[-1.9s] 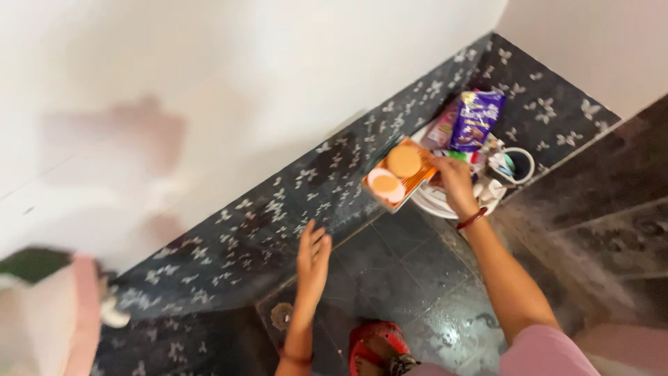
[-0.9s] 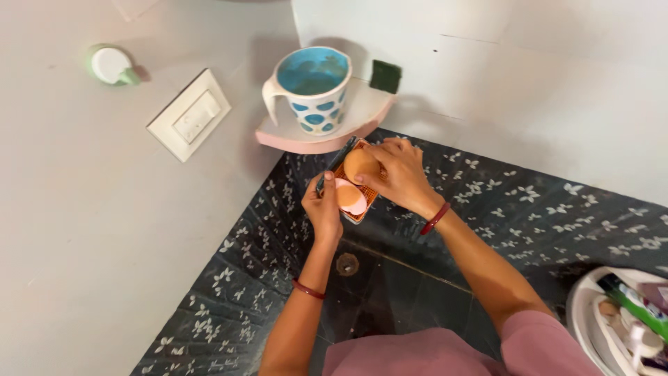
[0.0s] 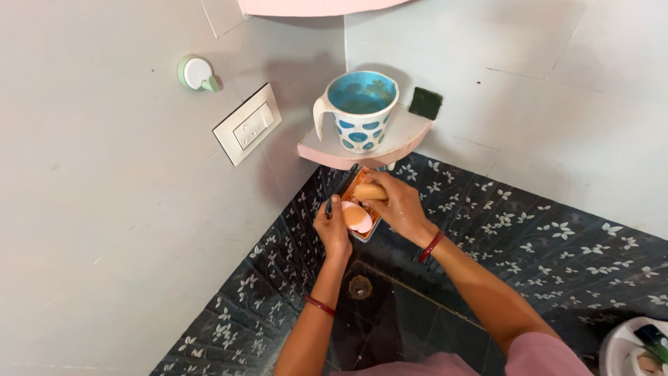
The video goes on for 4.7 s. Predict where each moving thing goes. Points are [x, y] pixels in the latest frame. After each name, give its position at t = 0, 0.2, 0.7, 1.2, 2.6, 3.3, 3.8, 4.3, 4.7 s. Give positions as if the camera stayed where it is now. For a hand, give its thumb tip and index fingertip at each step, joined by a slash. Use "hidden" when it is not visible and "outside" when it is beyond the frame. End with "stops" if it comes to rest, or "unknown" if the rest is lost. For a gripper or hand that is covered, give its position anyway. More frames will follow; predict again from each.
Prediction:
dark green soap dish base: [358, 202] [361, 203] [363, 202] [369, 194] [366, 202] [363, 201] [361, 203] [358, 204] [366, 198]
orange perforated soap dish insert: [362, 204] [364, 204] [367, 202] [377, 190] [369, 203] [366, 202] [364, 204] [361, 205] [372, 195]
round orange soap bar: [368, 192] [396, 157] [393, 137] [391, 141] [391, 141] [391, 141] [391, 142] [395, 134] [400, 132]
pink oval soap bar: [356, 217] [351, 218] [352, 210] [364, 191] [400, 106] [392, 114] [402, 114] stops
right hand: [366, 200]/[371, 172] [392, 165]/[398, 146] [400, 146]/[394, 130] [362, 224]/[372, 208] [399, 121]/[409, 120] [405, 117]/[403, 114] [388, 149]/[401, 141] [404, 144]/[406, 138] [372, 224]/[365, 206]

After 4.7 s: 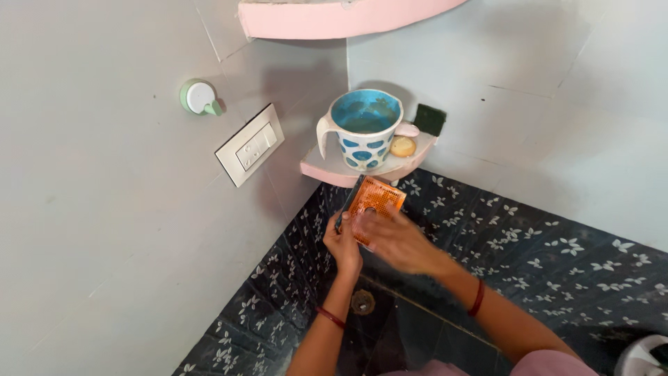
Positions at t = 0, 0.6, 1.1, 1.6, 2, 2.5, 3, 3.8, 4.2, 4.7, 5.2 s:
dark green soap dish base: [368, 211] [386, 210] [383, 212] [382, 212] [362, 208] [335, 216] [335, 209] [366, 192] [366, 195] [368, 190] [367, 187]
orange perforated soap dish insert: [375, 208] [393, 207] [390, 209] [387, 214] [367, 209] [339, 217] [338, 210] [371, 191] [370, 198] [374, 191] [373, 186]
dark green scrub pad: [429, 119] [429, 119] [429, 119] [429, 119] [429, 119] [429, 119] [413, 117] [369, 197] [375, 180] [370, 188] [369, 210]
white mug with blue spots: [365, 128] [365, 128] [365, 128] [365, 128] [365, 128] [347, 125] stops
left hand: [346, 214]/[348, 209] [365, 211]/[365, 204] [363, 211]/[364, 207] [362, 209]/[364, 206] [339, 208]/[342, 205] [310, 218]/[314, 216] [311, 212]/[315, 210] [343, 191]/[346, 188] [344, 192]/[349, 191] [347, 187]/[347, 182] [346, 190]/[345, 184]
right hand: [375, 238]/[368, 219] [384, 247]/[379, 221] [387, 243]/[380, 222] [389, 211]/[388, 199] [383, 178]/[391, 176] [358, 135]/[381, 106] [415, 119]/[424, 113] [391, 202]/[367, 195] [384, 197]/[365, 188] [388, 210]/[364, 200] [390, 220]/[365, 215]

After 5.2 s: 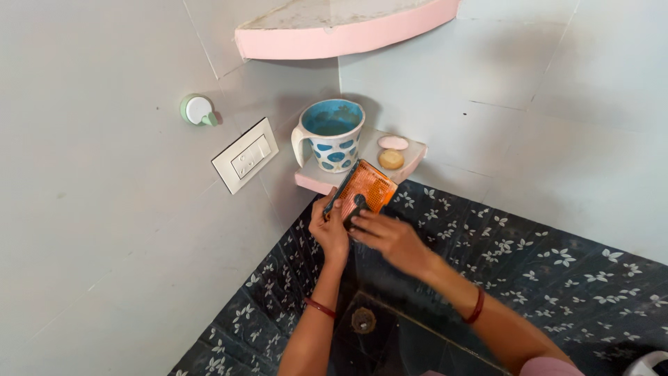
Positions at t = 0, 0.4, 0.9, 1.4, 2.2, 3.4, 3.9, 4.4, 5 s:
dark green soap dish base: [358, 196] [352, 197] [359, 205] [375, 202] [367, 196] [375, 192] [372, 191] [369, 186] [357, 182]
orange perforated soap dish insert: [363, 195] [357, 197] [358, 203] [394, 179] hidden hidden hidden hidden hidden
dark green scrub pad: [356, 216] [411, 183] [404, 201] [424, 203] [395, 177] [395, 185] [389, 189] [369, 205] [394, 188]
left hand: [337, 200]/[337, 194] [321, 188]/[329, 193] [324, 190]/[336, 190] [327, 191]/[349, 183] [369, 214]/[363, 196] [374, 208]/[369, 197] [352, 200]/[362, 201] [343, 200]/[356, 200] [334, 199]/[346, 193]
right hand: [380, 228]/[356, 223] [425, 184]/[412, 164] [392, 212]/[388, 192] [402, 184]/[397, 179] [385, 177]/[396, 174] [398, 195]/[381, 179] [398, 198]/[379, 186] [374, 213]/[358, 204] [400, 200]/[382, 183]

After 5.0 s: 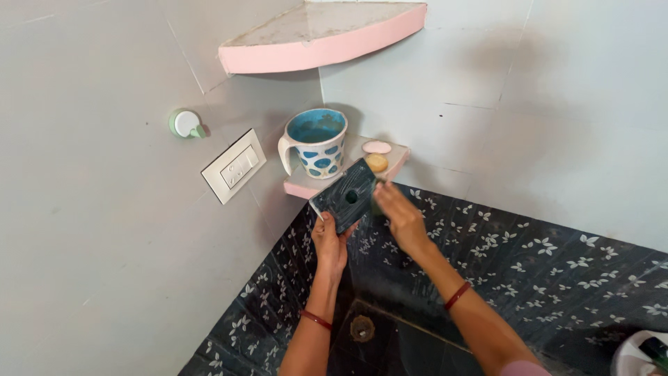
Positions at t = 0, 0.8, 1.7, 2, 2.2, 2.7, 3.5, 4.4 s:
dark green soap dish base: [348, 195] [360, 208] [371, 205] [363, 202] [363, 202] [366, 199] [379, 228] [383, 227]
orange perforated soap dish insert: hidden [361, 196] [370, 204] [385, 221] [388, 224] [389, 223] [401, 194] [415, 185]
dark green scrub pad: [380, 198] [393, 207] [419, 226] [402, 232] [404, 232] [401, 228] [405, 217] [443, 208]
left hand: [326, 213]/[338, 207] [329, 207]/[343, 201] [368, 199]/[354, 182] [381, 196]/[332, 189] [382, 196]/[331, 189] [389, 197]/[331, 187] [371, 217]/[381, 201] [360, 230]/[373, 210]
right hand: [389, 211]/[371, 195] [376, 221]/[383, 192] [399, 221]/[405, 210] [388, 236]/[392, 214] [391, 237]/[391, 217] [394, 238]/[394, 220] [397, 222]/[395, 206] [425, 195]/[423, 193]

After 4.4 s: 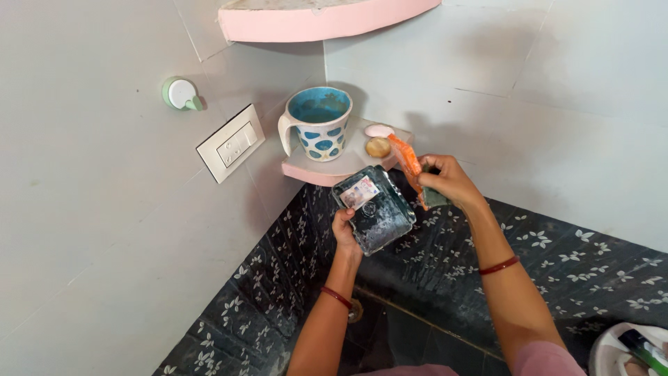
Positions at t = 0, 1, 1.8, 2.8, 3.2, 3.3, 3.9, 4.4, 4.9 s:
dark green soap dish base: [374, 209] [464, 223] [577, 293] [534, 354] [548, 354] [557, 354] [544, 304] [523, 259] [503, 231]
orange perforated soap dish insert: [408, 167] [488, 172] [622, 257] [575, 348] [594, 344] [605, 339] [590, 273] [560, 217] [531, 189]
dark green scrub pad: [434, 191] hidden [658, 320] outside outside outside [562, 277] [531, 234] [494, 246]
small white printed wrapper: [359, 192] [465, 191] [623, 271] hidden hidden hidden hidden hidden hidden
left hand: [351, 211]/[364, 192] [446, 210]/[459, 206] [559, 269]/[572, 276] [521, 330]/[537, 336] [532, 330]/[552, 338] [541, 328]/[559, 338] [544, 292]/[555, 286] [516, 248]/[528, 236] [486, 216]/[501, 218]
right hand: [418, 178]/[415, 175] [487, 200]/[479, 187] [642, 285]/[646, 276] outside outside outside [564, 291]/[569, 273] [536, 246]/[535, 225] [499, 237]/[495, 220]

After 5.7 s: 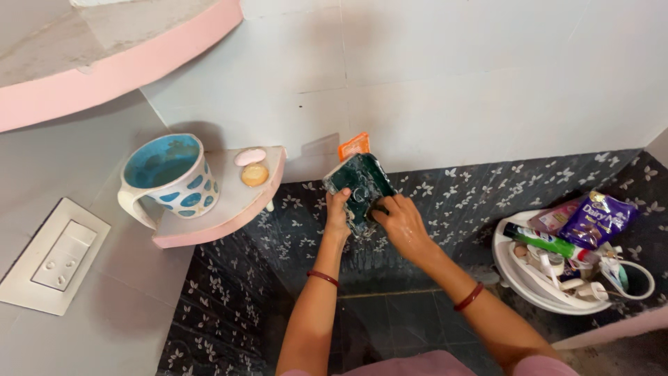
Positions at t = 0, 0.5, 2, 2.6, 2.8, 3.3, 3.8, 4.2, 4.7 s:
dark green soap dish base: [361, 193] [367, 186] [328, 208] [226, 266] [202, 281] [179, 281] [194, 276] [209, 269] [199, 269]
orange perforated soap dish insert: [355, 147] [363, 140] [314, 172] hidden hidden hidden hidden hidden hidden
dark green scrub pad: [378, 210] [372, 217] [341, 200] [253, 256] [229, 268] [209, 269] [225, 266] [236, 260] [226, 264]
white mug with blue spots: [172, 175] [172, 175] [172, 175] [171, 174] [164, 176] [152, 228] [156, 222] [146, 227] [131, 236]
left hand: [348, 189]/[353, 177] [364, 186]/[360, 161] [314, 196]/[321, 189] [195, 269]/[208, 251] [171, 286]/[180, 270] [151, 290]/[153, 268] [170, 282]/[173, 263] [181, 272]/[189, 260] [171, 274]/[180, 265]
right hand: [384, 222]/[372, 214] [389, 223]/[370, 217] [352, 212]/[328, 202] [191, 181]/[196, 154] [185, 175]/[198, 156] [208, 230]/[203, 189] [204, 231]/[192, 186] [195, 235]/[182, 191] [185, 246]/[169, 202]

